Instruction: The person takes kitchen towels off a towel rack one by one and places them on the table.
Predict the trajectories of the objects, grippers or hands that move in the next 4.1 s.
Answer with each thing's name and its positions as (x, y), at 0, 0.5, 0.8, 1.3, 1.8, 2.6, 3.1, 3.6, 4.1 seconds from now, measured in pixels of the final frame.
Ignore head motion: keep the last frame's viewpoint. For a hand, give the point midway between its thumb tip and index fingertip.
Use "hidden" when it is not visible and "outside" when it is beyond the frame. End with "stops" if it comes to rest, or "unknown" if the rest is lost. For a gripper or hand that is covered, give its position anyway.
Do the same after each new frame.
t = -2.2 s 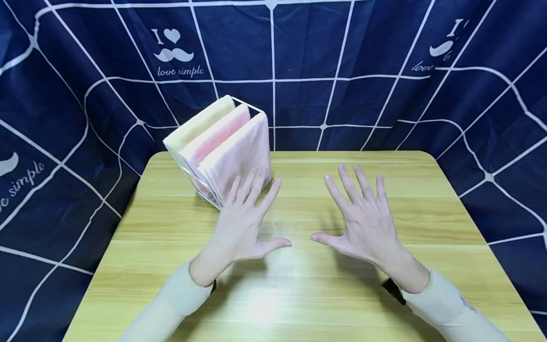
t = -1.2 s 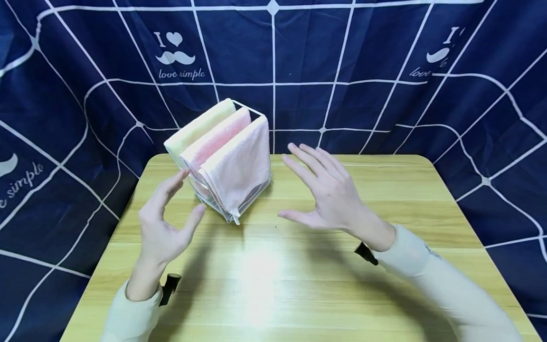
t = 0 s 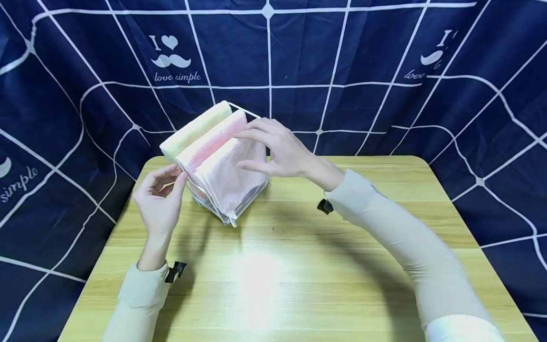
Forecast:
pale pink towel: (232, 168) (232, 168) (232, 168) (232, 170) (232, 168) (232, 164) (241, 161) (258, 154) (285, 148)
right hand: (243, 150) (229, 151) (230, 151) (232, 150) (233, 149) (239, 140) (257, 136) (280, 126) (309, 111)

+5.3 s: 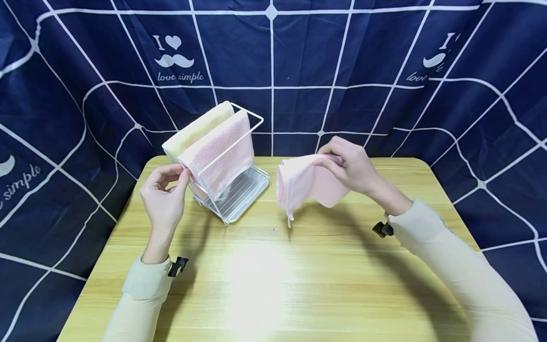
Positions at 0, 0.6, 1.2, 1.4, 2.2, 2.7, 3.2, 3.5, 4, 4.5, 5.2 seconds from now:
pale pink towel: (309, 181) (303, 199) (299, 193) (297, 185) (298, 184) (300, 187) (301, 183) (302, 189) stops
right hand: (327, 160) (321, 177) (314, 174) (313, 167) (308, 161) (307, 161) (307, 160) (309, 156) (302, 149) (287, 141) (244, 133)

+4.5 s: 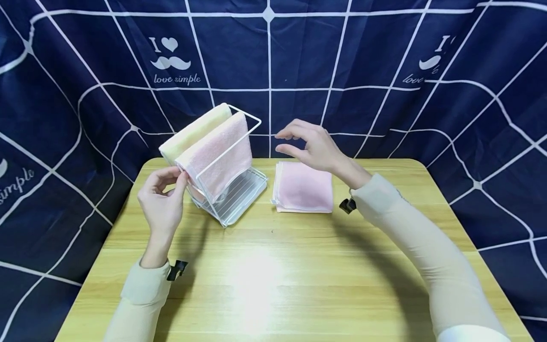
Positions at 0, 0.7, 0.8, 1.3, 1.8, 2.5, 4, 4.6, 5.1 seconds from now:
pink towel with white label: (217, 155) (217, 155) (217, 155) (217, 155) (218, 157) (218, 157) (215, 153) (214, 147) (218, 136)
right hand: (285, 143) (242, 135) (235, 136) (218, 133) (216, 138) (216, 138) (215, 129) (223, 120) (246, 109)

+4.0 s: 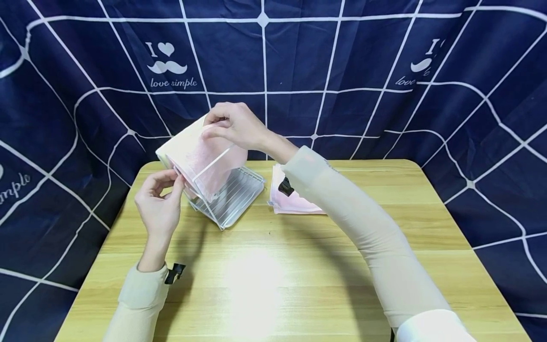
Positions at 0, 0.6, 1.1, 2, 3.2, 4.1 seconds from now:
pink towel with white label: (211, 155) (211, 149) (215, 138) (266, 133) (322, 163) (363, 186)
right hand: (211, 131) (220, 123) (242, 111) (290, 99) (351, 133) (385, 162)

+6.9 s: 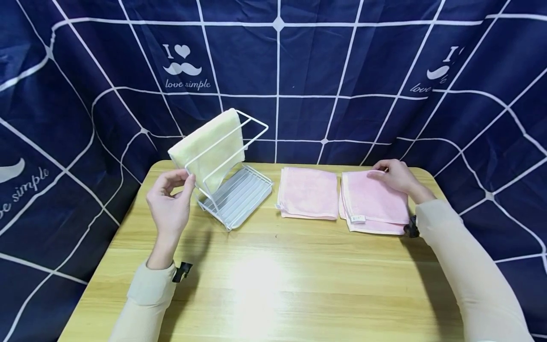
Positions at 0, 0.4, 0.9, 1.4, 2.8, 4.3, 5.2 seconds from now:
right hand: (380, 173) (380, 170) (371, 162) (343, 151) (225, 127) (206, 134) (206, 128)

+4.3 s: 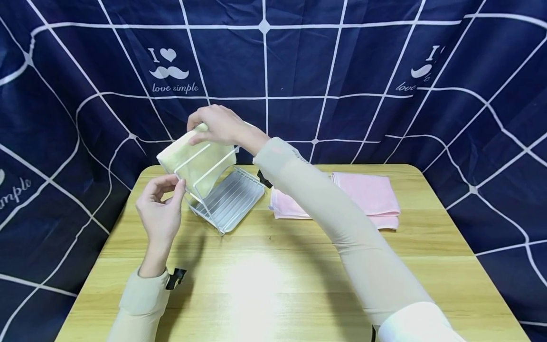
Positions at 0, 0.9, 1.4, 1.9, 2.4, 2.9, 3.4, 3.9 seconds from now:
pale yellow towel: (199, 157) (196, 156) (189, 150) (188, 140) (200, 126) (218, 113) (249, 116) (278, 128)
right hand: (195, 138) (195, 132) (192, 123) (200, 112) (224, 97) (250, 83) (276, 74) (304, 82)

